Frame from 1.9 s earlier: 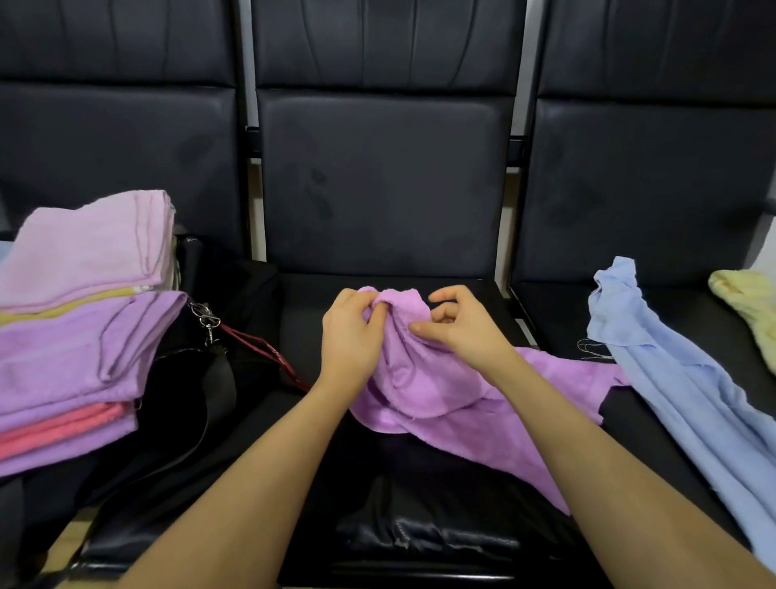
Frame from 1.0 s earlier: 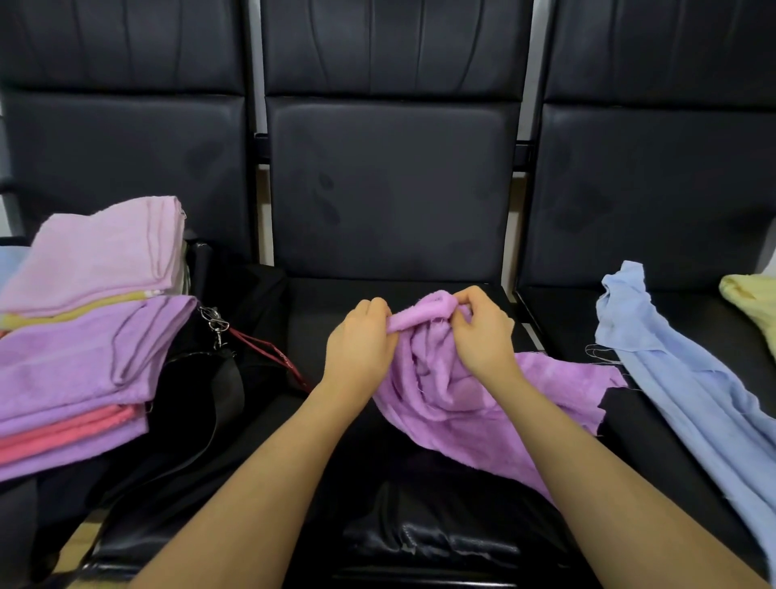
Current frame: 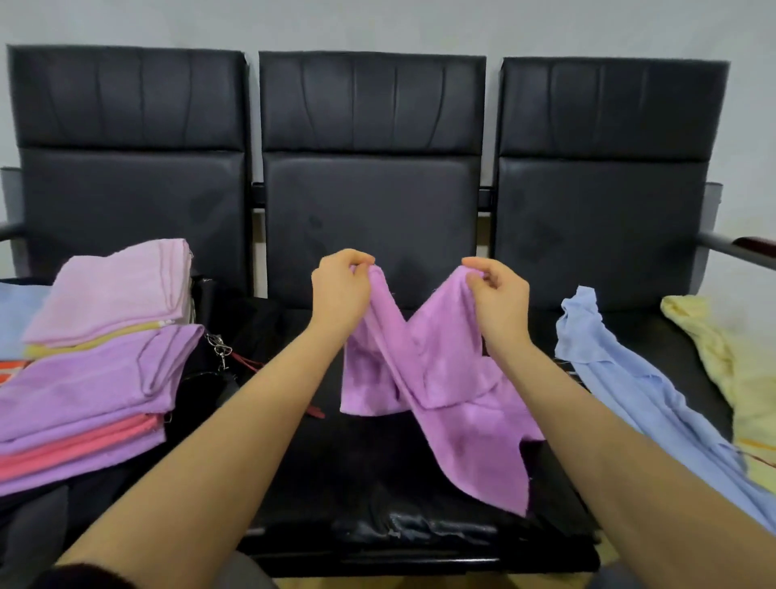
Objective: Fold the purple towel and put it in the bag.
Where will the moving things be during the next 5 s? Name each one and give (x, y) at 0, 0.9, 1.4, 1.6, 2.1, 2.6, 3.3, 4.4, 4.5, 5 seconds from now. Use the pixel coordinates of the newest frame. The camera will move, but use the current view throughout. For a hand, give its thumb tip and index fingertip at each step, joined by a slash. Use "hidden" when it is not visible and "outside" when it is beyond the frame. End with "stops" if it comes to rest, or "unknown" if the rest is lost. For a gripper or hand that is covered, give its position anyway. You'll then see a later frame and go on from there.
purple towel: (439, 370) (394, 330) (405, 301) (409, 293) (411, 290) (405, 276) (413, 299) (393, 261) (392, 234) (400, 342)
left hand: (359, 265)/(371, 260) (266, 125)/(284, 98) (260, 124)/(280, 117) (284, 132)/(297, 121) (271, 107)/(278, 136) (265, 111)/(257, 136) (270, 141)/(262, 171) (276, 172)/(293, 186) (274, 166)/(289, 179) (278, 296)/(288, 310)
right hand: (475, 280)/(462, 261) (544, 175)/(526, 160) (570, 153)/(560, 146) (583, 138)/(571, 129) (581, 152)/(590, 123) (574, 152)/(563, 156) (561, 178)/(559, 179) (505, 197)/(491, 180) (508, 187)/(495, 173) (515, 294)/(499, 302)

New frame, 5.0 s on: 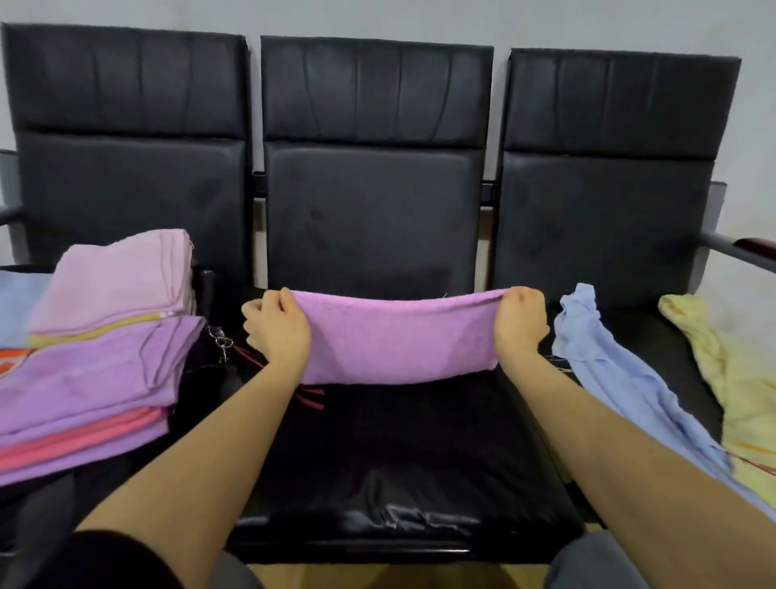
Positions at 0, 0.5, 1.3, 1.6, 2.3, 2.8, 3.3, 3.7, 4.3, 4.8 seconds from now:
purple towel: (400, 340) (398, 400) (392, 404) (393, 401) (414, 398) (365, 406) (400, 401) (405, 403) (382, 365) (245, 293)
left hand: (279, 291)/(289, 306) (301, 350)/(298, 365) (307, 373)/(312, 356) (311, 380)/(309, 367) (328, 376)/(326, 374) (324, 347)/(337, 324) (437, 373)/(428, 350) (368, 390)/(348, 374) (334, 349)/(337, 321) (144, 281)/(150, 257)
right hand: (515, 295)/(498, 302) (489, 342)/(481, 352) (439, 336)/(444, 323) (409, 381)/(408, 360) (412, 390)/(416, 359) (371, 378)/(373, 364) (460, 357)/(454, 366) (432, 379)/(469, 378) (408, 337)/(415, 340) (230, 252)/(246, 252)

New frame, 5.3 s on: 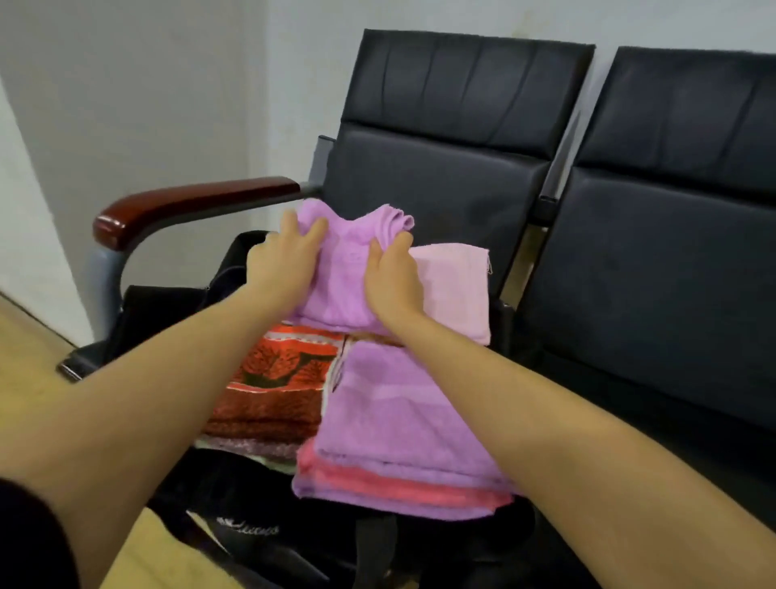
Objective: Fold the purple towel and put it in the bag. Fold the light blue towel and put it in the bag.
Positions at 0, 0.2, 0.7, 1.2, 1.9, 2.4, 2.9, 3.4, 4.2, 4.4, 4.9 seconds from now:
purple towel: (343, 270) (322, 277) (327, 288) (307, 270) stops
left hand: (306, 248)/(315, 221) (282, 250)/(283, 242) (305, 280)/(304, 247) (342, 275)/(342, 259) outside outside outside outside (712, 497)/(700, 491) (745, 486)/(716, 490) outside
right hand: (376, 237)/(391, 237) (345, 260)/(376, 249) (340, 282)/(351, 258) (394, 288)/(396, 276) outside outside outside outside outside outside outside

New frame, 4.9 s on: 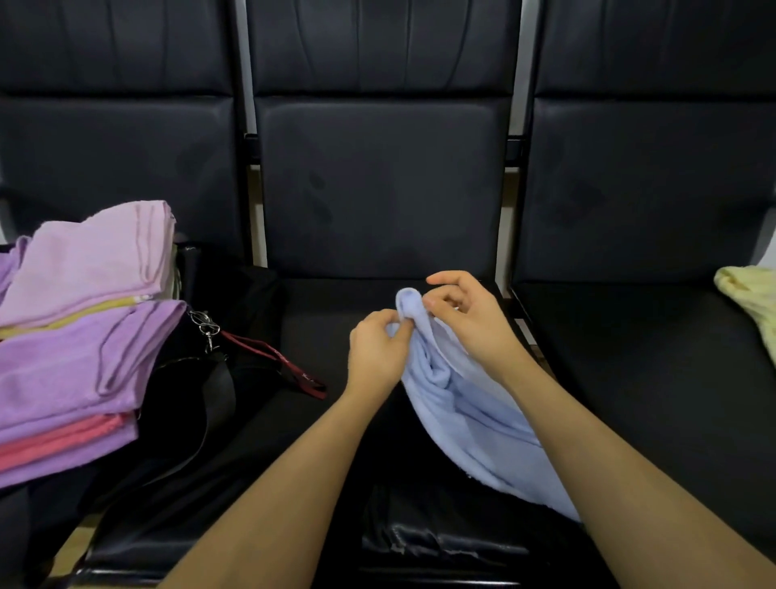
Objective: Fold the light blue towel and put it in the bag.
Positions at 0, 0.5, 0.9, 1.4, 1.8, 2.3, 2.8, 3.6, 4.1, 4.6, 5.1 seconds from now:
light blue towel: (473, 413) (460, 405) (446, 394) (421, 365) (382, 302) (376, 320) (383, 343) (377, 262) (410, 241) (386, 225) (384, 251)
left hand: (407, 318)/(404, 338) (362, 324)/(376, 329) (341, 312)/(350, 286) (301, 205)/(333, 193) (268, 140)/(289, 125) (256, 111)/(289, 94) (273, 156)/(292, 157) (196, 28)/(209, 10) (209, 53)/(210, 19) (192, 70)/(205, 58) (194, 81)/(213, 82)
right hand: (425, 298)/(427, 281) (438, 314)/(442, 337) (476, 284)/(467, 282) (501, 199)/(492, 183) (531, 128)/(531, 91) (562, 131)/(540, 86) (539, 143)/(519, 127) (630, 73)/(615, 50) (660, 17)/(645, 6) (609, 92)/(599, 79) (617, 99)/(592, 110)

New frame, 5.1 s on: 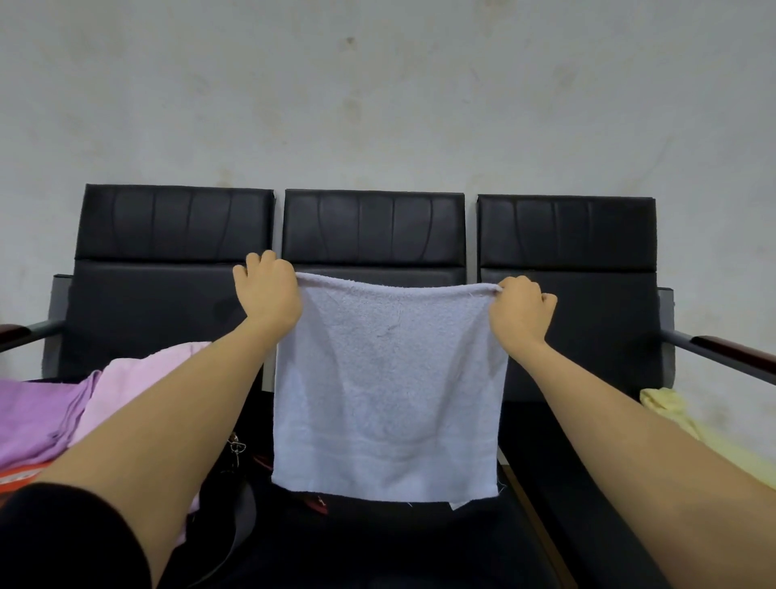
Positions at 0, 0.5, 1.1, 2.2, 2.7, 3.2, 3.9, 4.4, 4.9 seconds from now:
light blue towel: (390, 391) (390, 389) (381, 398) (398, 493) (394, 499) (390, 494) (415, 496) (415, 489) (372, 506)
left hand: (274, 285)/(282, 282) (277, 300)/(277, 283) (298, 307)/(308, 301) (301, 440)/(310, 452) (303, 469)/(306, 468) (310, 469)/(311, 449) (338, 537)/(321, 513) (333, 472)/(329, 455) (331, 455)/(337, 427)
right hand: (513, 297)/(501, 302) (507, 304)/(507, 303) (492, 317)/(475, 311) (494, 426)/(485, 437) (472, 439)/(476, 435) (446, 444)/(449, 421) (432, 477)/(425, 460) (420, 489)/(422, 457) (372, 485)/(376, 468)

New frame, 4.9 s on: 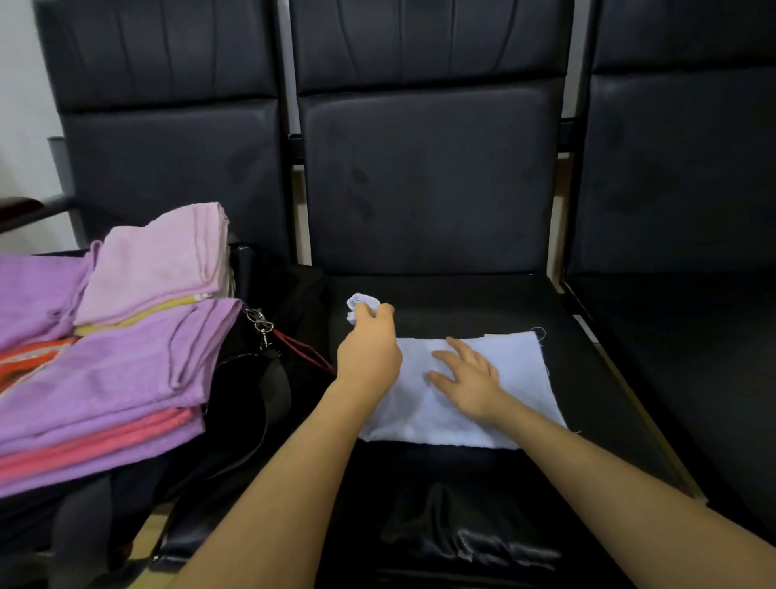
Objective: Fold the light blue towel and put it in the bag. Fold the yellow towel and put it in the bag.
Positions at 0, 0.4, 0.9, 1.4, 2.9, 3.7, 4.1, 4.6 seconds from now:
light blue towel: (430, 395) (489, 390) (493, 386) (474, 382) (111, 355) (81, 356) hidden hidden
left hand: (377, 335)/(383, 303) (481, 337)/(487, 301) (450, 364)/(437, 340) (440, 365)/(436, 343) (90, 351)/(114, 326) (385, 293)/(393, 283) (694, 321)/(701, 315) outside
right hand: (429, 368)/(433, 349) (537, 344)/(537, 359) (523, 352)/(565, 355) (499, 345)/(515, 340) (156, 320)/(170, 288) (467, 283)/(458, 289) outside outside

